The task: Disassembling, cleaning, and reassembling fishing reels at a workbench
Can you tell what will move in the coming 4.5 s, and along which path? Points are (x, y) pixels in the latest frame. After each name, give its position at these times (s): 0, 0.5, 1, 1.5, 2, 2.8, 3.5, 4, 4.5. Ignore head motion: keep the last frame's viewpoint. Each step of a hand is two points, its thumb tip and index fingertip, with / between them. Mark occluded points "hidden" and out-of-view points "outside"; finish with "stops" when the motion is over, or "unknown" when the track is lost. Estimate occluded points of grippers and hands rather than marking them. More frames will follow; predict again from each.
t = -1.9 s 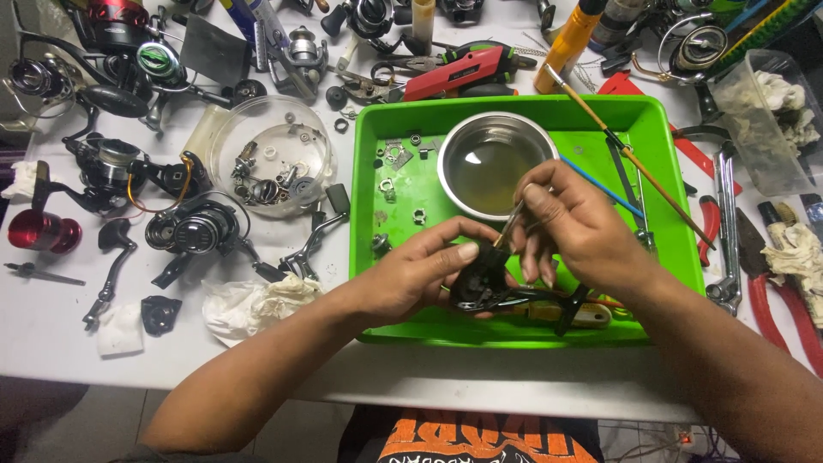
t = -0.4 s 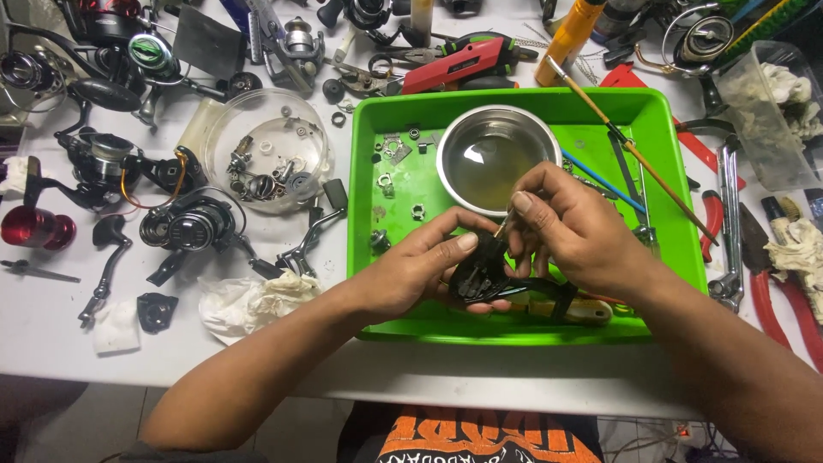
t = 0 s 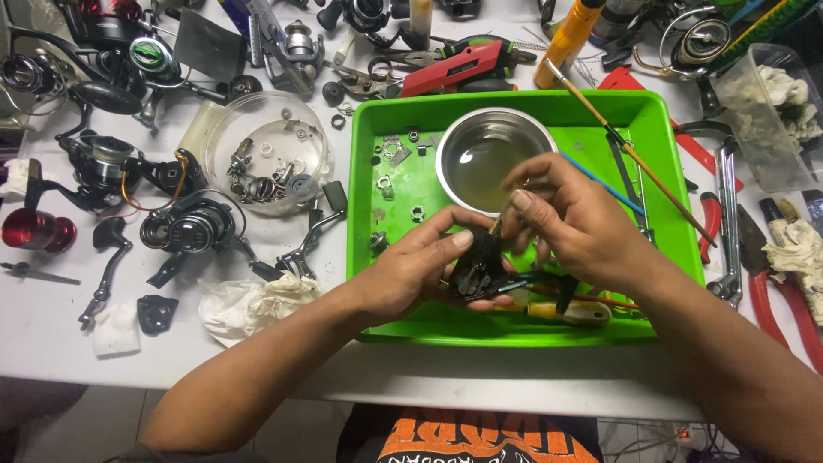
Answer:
black fishing reel body: (477, 273) (467, 246) (468, 247) (468, 253) (469, 253) (474, 254) (465, 243) stops
brass pinion gear: (496, 226) (467, 201) (466, 211) (473, 217) (477, 213) (470, 205) (464, 198) (469, 201) (472, 201)
steel reel main shaft with slider: (500, 220) (467, 198) (465, 204) (474, 206) (478, 205) (487, 200) (464, 194) (469, 198) (471, 198)
left hand: (468, 236)/(495, 225) (459, 268)/(465, 207) (459, 272)/(467, 213) (452, 273)/(473, 218) (451, 274)/(476, 215) (456, 270)/(482, 216) (452, 263)/(469, 199) (457, 270)/(471, 204) (451, 267)/(474, 204)
right hand: (517, 198)/(508, 183) (477, 270)/(498, 182) (466, 272)/(477, 205) (468, 274)/(469, 233) (466, 272)/(468, 225) (467, 274)/(468, 222) (472, 277)/(487, 209) (475, 278)/(490, 203) (480, 277)/(493, 200)

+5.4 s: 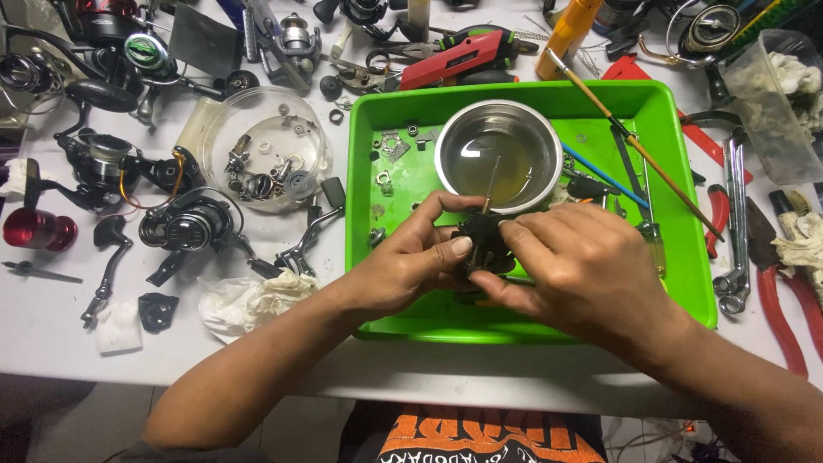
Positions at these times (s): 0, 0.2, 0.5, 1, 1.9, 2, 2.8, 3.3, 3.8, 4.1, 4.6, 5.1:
black fishing reel body: (484, 246) (484, 246) (484, 247) (486, 247) (471, 243) (472, 243) (478, 266) (474, 267) (465, 264) (444, 255) (430, 232) (448, 257)
brass pinion gear: (486, 207) (489, 206) (491, 208) (492, 207) (473, 189) (473, 189) (511, 230) (505, 233) (507, 236) (557, 195) (524, 252) (523, 259)
steel reel main shaft with slider: (489, 197) (492, 196) (493, 199) (494, 196) (476, 179) (476, 179) (522, 221) (518, 222) (520, 230) (490, 224) (474, 186) (501, 225)
left hand: (465, 245)/(482, 209) (467, 246)/(483, 210) (467, 246)/(485, 212) (467, 244)/(484, 212) (450, 227)/(469, 200) (450, 227)/(468, 200) (468, 252)/(507, 232) (466, 243)/(505, 233) (461, 231)/(483, 228) (443, 217)/(463, 212) (420, 191)/(448, 194) (446, 218)/(472, 222)
right hand: (473, 264)/(519, 247) (473, 266)/(524, 256) (470, 263)/(525, 261) (478, 260)/(531, 260) (494, 267)/(514, 214) (495, 268)/(515, 214) (542, 183)/(555, 221) (539, 191)/(553, 223) (513, 243)/(506, 228) (580, 198)/(568, 188) (536, 249)/(549, 241) (541, 207)/(552, 238)

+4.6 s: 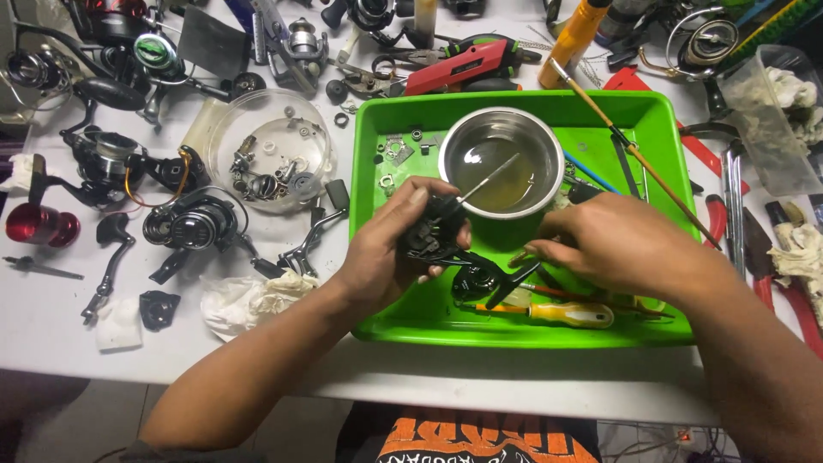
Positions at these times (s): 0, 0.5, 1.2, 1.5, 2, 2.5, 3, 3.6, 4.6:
black fishing reel body: (432, 234) (450, 258) (450, 256) (452, 257) (469, 274) (470, 278) (485, 285) stops
steel reel main shaft with slider: (476, 189) (502, 228) (496, 230) (497, 224) (482, 255) (461, 277) (473, 291) (483, 294) (486, 292)
left hand: (423, 193)/(450, 197) (449, 220)/(473, 225) (450, 216)/(475, 226) (446, 214)/(473, 224) (458, 237)/(491, 224) (467, 244)/(496, 226) (479, 253)/(507, 239) (478, 256)/(509, 239) (478, 257)/(497, 244)
right hand: (536, 253)/(548, 245) (541, 211)/(552, 242) (522, 224)/(541, 257) (526, 202)/(526, 234) (518, 213)/(521, 253) (507, 234)/(502, 273) (509, 232)/(498, 256) (517, 221)/(497, 239) (512, 229)/(517, 249)

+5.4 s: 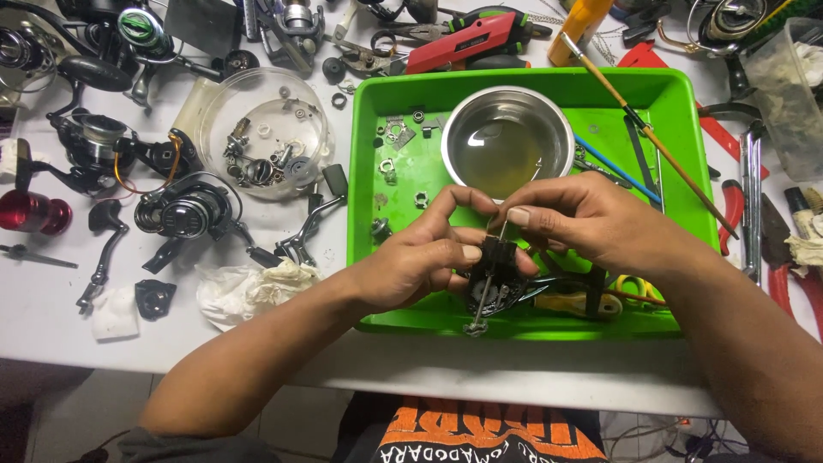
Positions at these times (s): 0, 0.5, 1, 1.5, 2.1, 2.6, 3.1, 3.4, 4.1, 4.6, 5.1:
black fishing reel body: (492, 278) (495, 273) (494, 274) (493, 274) (492, 273) (487, 265) (481, 256) (481, 254) (452, 198) (447, 192) (450, 191)
steel reel main shaft with slider: (490, 277) (491, 274) (491, 274) (491, 274) (488, 276) (483, 266) (476, 255) (475, 254) (455, 203) (450, 196) (451, 196)
left hand: (479, 248)/(491, 220) (480, 242)/(497, 196) (481, 242)/(502, 193) (479, 237)/(496, 215) (474, 238)/(492, 216) (470, 227)/(478, 206) (464, 215)/(469, 199) (462, 215)/(469, 197) (418, 185)/(408, 158) (411, 188)/(398, 163) (412, 199)/(396, 167)
right hand: (511, 219)/(499, 236) (507, 222)/(499, 226) (508, 213)/(501, 222) (508, 212)/(510, 222) (510, 213)/(509, 220) (513, 208)/(511, 216) (514, 202)/(513, 213) (517, 201)/(514, 213) (496, 263)/(527, 212) (487, 239)/(520, 216) (495, 231)/(521, 201)

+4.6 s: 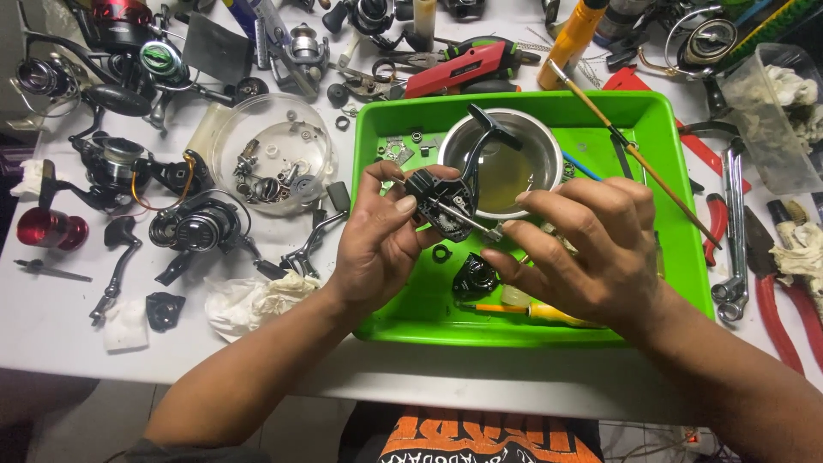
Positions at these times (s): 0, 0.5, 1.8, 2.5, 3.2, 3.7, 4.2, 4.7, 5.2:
black fishing reel body: (445, 206) (447, 205) (469, 214) (471, 217) (493, 252) (491, 253) stops
steel reel main shaft with slider: (447, 210) (449, 210) (436, 218) (438, 206) (451, 225) stops
left hand: (411, 203)/(399, 179) (412, 212)/(397, 184) (445, 241)/(428, 173) (419, 197)/(426, 198) (441, 213)/(448, 221) (442, 210)/(438, 224) (451, 214)/(442, 231) (446, 214)/(440, 230) (453, 217)/(444, 233)
right hand: (482, 249)/(512, 227) (489, 242)/(513, 214) (498, 241)/(505, 195) (507, 231)/(510, 213) (547, 174)/(526, 191) (544, 177)/(528, 194) (537, 183)/(522, 208) stops

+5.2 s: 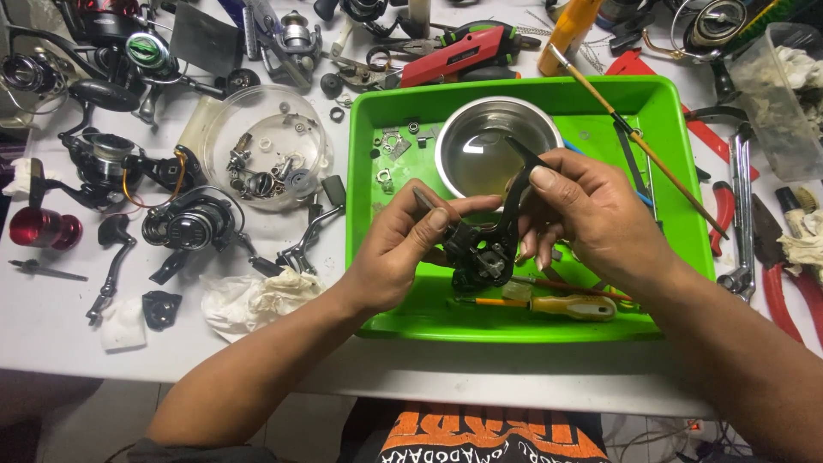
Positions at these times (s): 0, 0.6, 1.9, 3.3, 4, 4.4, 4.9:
black fishing reel body: (484, 253) (485, 250) (489, 242) stops
left hand: (446, 213)/(437, 229) (442, 209)/(439, 222) (435, 205)/(442, 214) (439, 211)/(439, 217) (440, 210)/(438, 218) (433, 204)/(431, 214) (432, 199)/(427, 212)
right hand: (535, 176)/(519, 202) (536, 177)/(519, 190) (500, 218)/(487, 211) (507, 215)/(492, 206) stops

